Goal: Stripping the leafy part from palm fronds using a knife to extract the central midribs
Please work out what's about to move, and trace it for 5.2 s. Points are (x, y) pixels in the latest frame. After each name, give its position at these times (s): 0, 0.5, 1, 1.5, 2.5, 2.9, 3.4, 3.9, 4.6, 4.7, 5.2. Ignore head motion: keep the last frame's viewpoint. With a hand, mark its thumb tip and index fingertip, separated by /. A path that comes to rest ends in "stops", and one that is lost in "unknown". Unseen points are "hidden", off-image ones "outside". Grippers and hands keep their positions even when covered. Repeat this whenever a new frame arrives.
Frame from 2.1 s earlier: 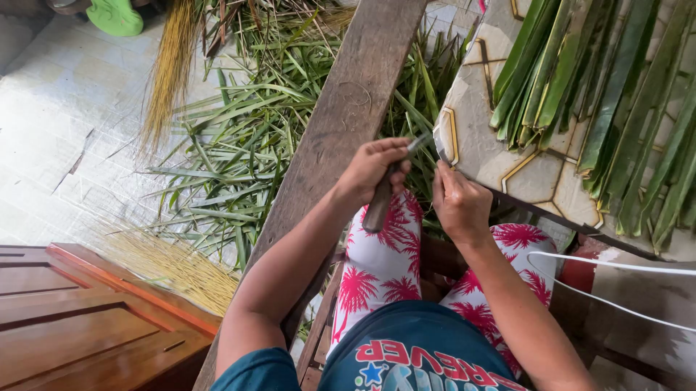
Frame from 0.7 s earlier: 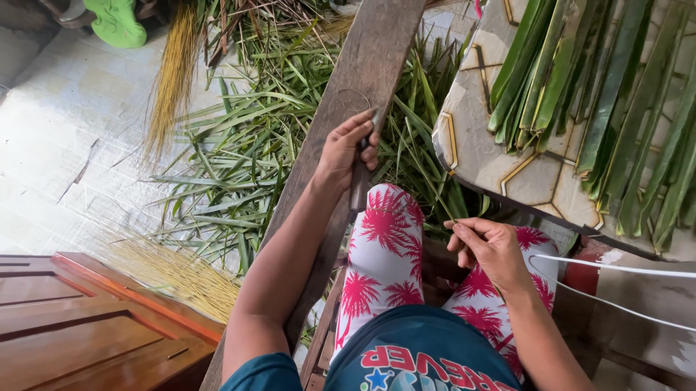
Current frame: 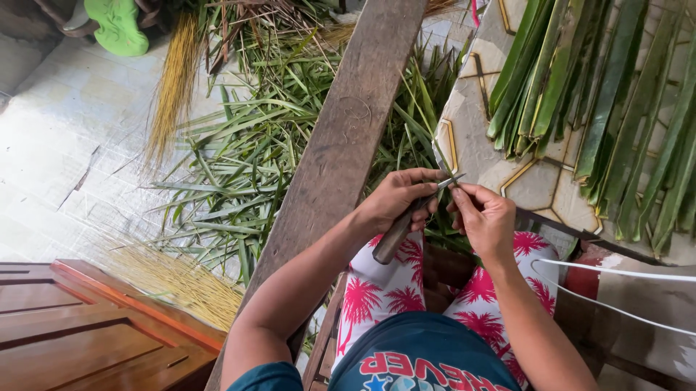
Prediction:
knife with dark wooden handle: (409, 215) (408, 214) (407, 217) (402, 210) (397, 209) (397, 207) (368, 178) (366, 178) (398, 207) stops
thin palm leaf midrib: (448, 182) (447, 181) (446, 182) (441, 190) (447, 184) (443, 186) (432, 191) (446, 191) (441, 190) stops
left hand: (437, 187)/(446, 176) (435, 186)/(444, 176) (433, 186)/(439, 178) (424, 177)/(427, 171) (424, 177)/(430, 166) (421, 176)/(428, 166) (377, 145)/(382, 135) (376, 141)/(380, 131) (424, 174)/(431, 165) stops
right hand: (456, 193)/(451, 186) (449, 192)/(444, 190) (447, 191)/(447, 184) (443, 201)/(440, 195) (452, 195)/(449, 189) (445, 195)/(442, 189) (441, 207)/(439, 201) (455, 209)/(451, 202) (445, 195)/(438, 195) stops

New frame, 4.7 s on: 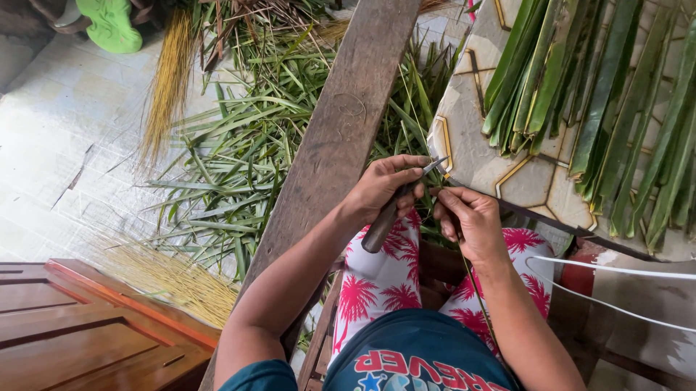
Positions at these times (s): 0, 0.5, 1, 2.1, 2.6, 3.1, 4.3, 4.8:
knife with dark wooden handle: (395, 204) (396, 207) (396, 205) (366, 176) (392, 207) (371, 180) (392, 208) (391, 208)
thin palm leaf midrib: (437, 187) (437, 187) (436, 188) (431, 199) (437, 189) (428, 201) (435, 193) (435, 193)
left hand: (421, 172)/(428, 162) (424, 174)/(432, 165) (423, 173)/(431, 164) (374, 140)/(381, 130) (421, 176)/(430, 165) (385, 144)/(390, 134) (421, 181)/(427, 174) (421, 181)/(427, 174)
right hand: (442, 191)/(435, 191) (443, 189)/(437, 189) (440, 191)/(435, 193) (439, 207)/(432, 207) (440, 191)/(435, 190) (432, 208)/(426, 206) (439, 200)/(433, 198) (439, 201)/(434, 198)

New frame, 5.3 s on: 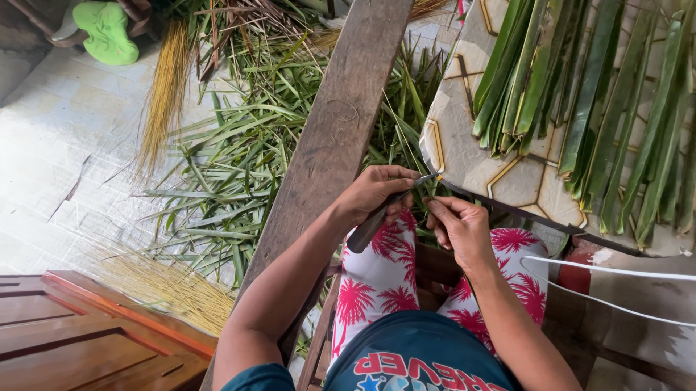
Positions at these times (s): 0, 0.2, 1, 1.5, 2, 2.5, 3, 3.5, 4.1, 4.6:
knife with dark wooden handle: (384, 211) (383, 211) (385, 213) (384, 210) (386, 212) (367, 185) (386, 212) (383, 207) (387, 213) (375, 190)
left hand: (413, 184)/(420, 179) (412, 183)/(419, 177) (414, 184)/(421, 176) (411, 181)/(418, 174) (413, 184)/(420, 177) (375, 150)/(379, 135) (412, 183)/(420, 176) (408, 177)/(413, 171) (416, 188)/(424, 180) (383, 153)/(387, 144)

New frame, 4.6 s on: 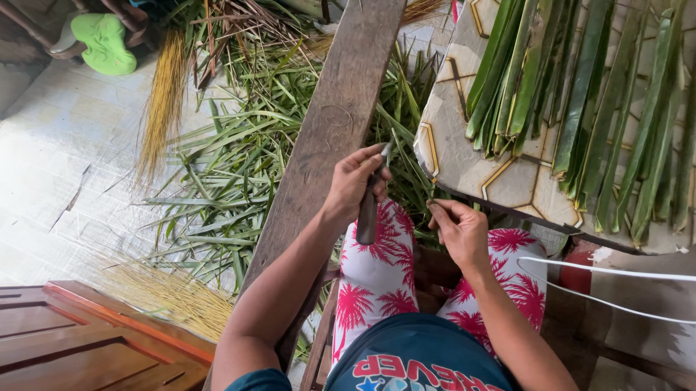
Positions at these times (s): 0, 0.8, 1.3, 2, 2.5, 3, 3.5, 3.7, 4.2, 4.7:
knife with dark wooden handle: (371, 193) (367, 196) (375, 211) (382, 216) (383, 217) (382, 217) (383, 215) (380, 212) (373, 207) (358, 186)
thin palm leaf midrib: (424, 195) (419, 204) (431, 199) (427, 193) (427, 191) (426, 191) (425, 193) (424, 194) (421, 202) (421, 214)
left hand: (378, 156)/(382, 147) (380, 163)/(386, 154) (398, 178)/(406, 169) (409, 189)/(419, 178) (410, 192)/(421, 182) (411, 190)/(421, 179) (409, 186)/(416, 180) (407, 183)/(414, 176) (394, 174)/(401, 165) (360, 150)/(363, 140)
right hand: (434, 210)/(428, 204) (431, 223)/(425, 216) (439, 209)/(431, 205) (430, 198)/(424, 202) (431, 193)/(425, 197) (429, 194)/(424, 198) (429, 196)/(424, 201) (428, 200)/(423, 204) (426, 211)/(419, 211) (440, 234)/(430, 233)

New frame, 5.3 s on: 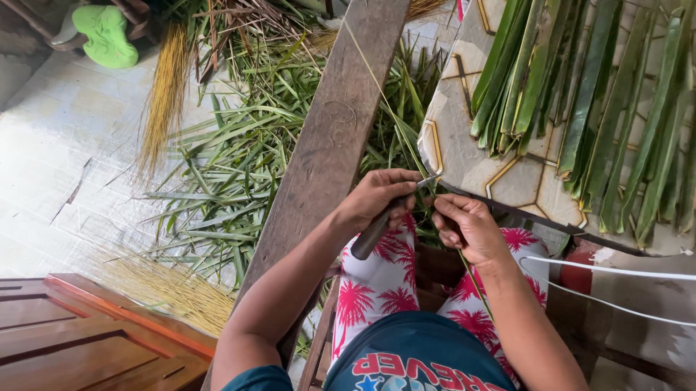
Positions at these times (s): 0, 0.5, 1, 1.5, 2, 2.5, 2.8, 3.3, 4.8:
knife with dark wooden handle: (386, 215) (365, 192) (388, 211) (392, 214) (392, 214) (389, 212) (381, 204) (346, 170) (350, 169)
thin palm leaf midrib: (433, 194) (426, 206) (437, 188) (432, 184) (431, 183) (429, 187) (425, 190) (419, 201) (424, 196)
left hand: (414, 186)/(424, 177) (381, 155)/(386, 147) (413, 178)/(419, 167) (418, 182)/(424, 173) (418, 182)/(425, 172) (414, 179)/(421, 172) (404, 169)/(409, 163) (347, 135)/(350, 122) (344, 137)/(342, 121)
right hand: (438, 200)/(429, 201) (437, 219)/(428, 219) (442, 195)/(436, 191) (435, 191)/(430, 188) (434, 194)/(428, 191) (432, 196)/(426, 191) (431, 200)/(423, 197) (439, 224)/(431, 222) (440, 218)/(434, 210)

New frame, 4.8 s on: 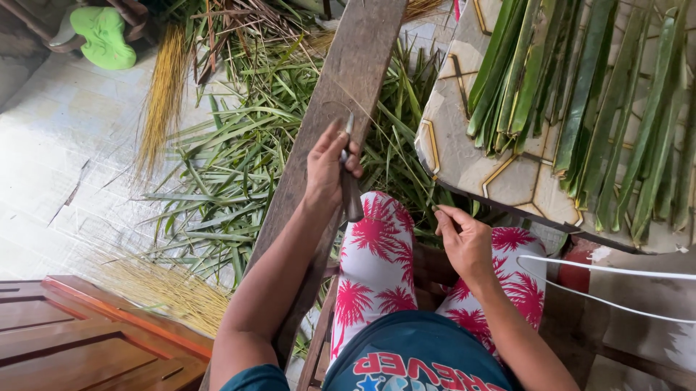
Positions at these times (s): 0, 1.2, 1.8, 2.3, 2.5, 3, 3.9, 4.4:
knife with dark wooden handle: (348, 169) (367, 194) (351, 177) (383, 224) (382, 223) (363, 197) (368, 187) (348, 124)
thin palm leaf midrib: (422, 195) (420, 204) (430, 212) (431, 202) (430, 201) (415, 205) (420, 212) (448, 222)
left hand: (343, 137)/(340, 122) (385, 162)/(392, 154) (348, 141)/(346, 129) (416, 197)/(424, 189) (413, 194)/(418, 186) (376, 160)/(380, 151) (384, 148)/(390, 153) (345, 70)/(355, 85)
right hand: (438, 217)/(432, 210) (431, 220)/(424, 215) (450, 232)/(443, 228) (436, 213)/(428, 209) (435, 211)/(427, 208) (435, 225)/(425, 221) (446, 235)/(435, 239) (485, 255)/(473, 254)

